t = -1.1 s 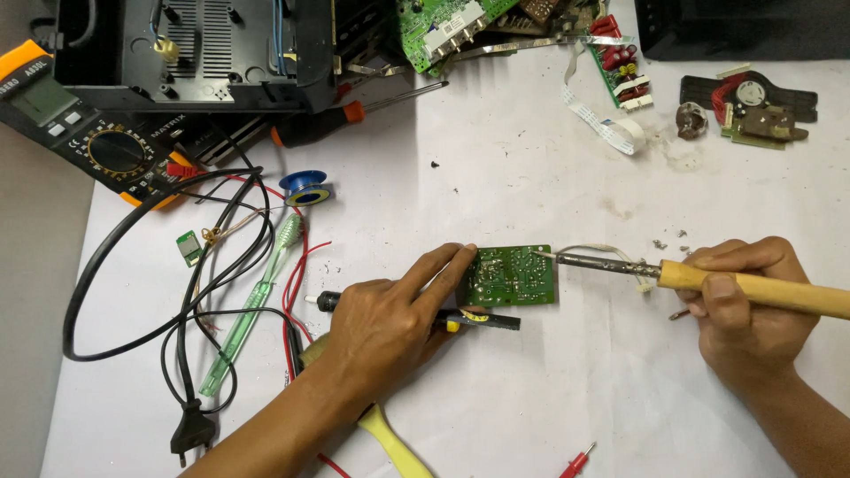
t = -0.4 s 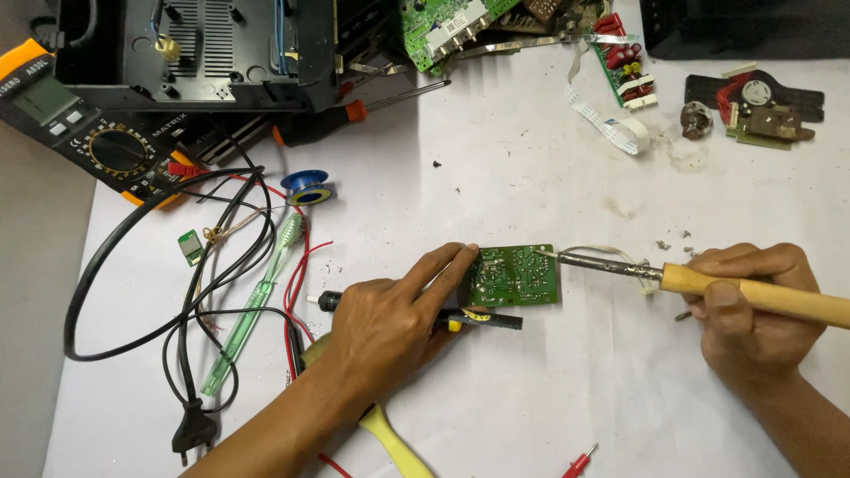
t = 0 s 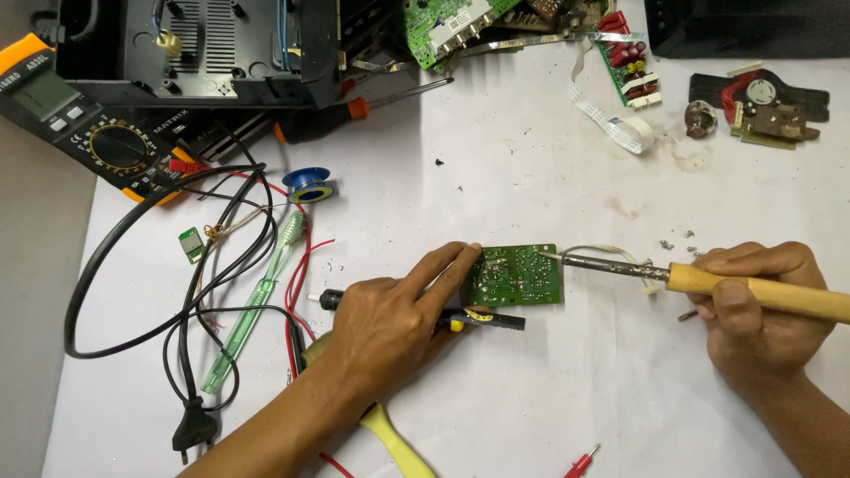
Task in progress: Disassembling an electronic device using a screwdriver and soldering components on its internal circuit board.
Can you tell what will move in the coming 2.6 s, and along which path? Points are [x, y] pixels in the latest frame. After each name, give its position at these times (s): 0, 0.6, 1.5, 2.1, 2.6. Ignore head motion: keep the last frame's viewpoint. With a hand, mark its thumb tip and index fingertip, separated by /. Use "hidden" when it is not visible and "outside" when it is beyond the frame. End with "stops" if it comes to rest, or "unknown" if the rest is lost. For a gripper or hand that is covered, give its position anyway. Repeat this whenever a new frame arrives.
right hand: [726, 276]/[732, 276] [723, 273]/[728, 273] [725, 274]/[729, 273] [735, 269]/[736, 272] [745, 267]/[745, 268]

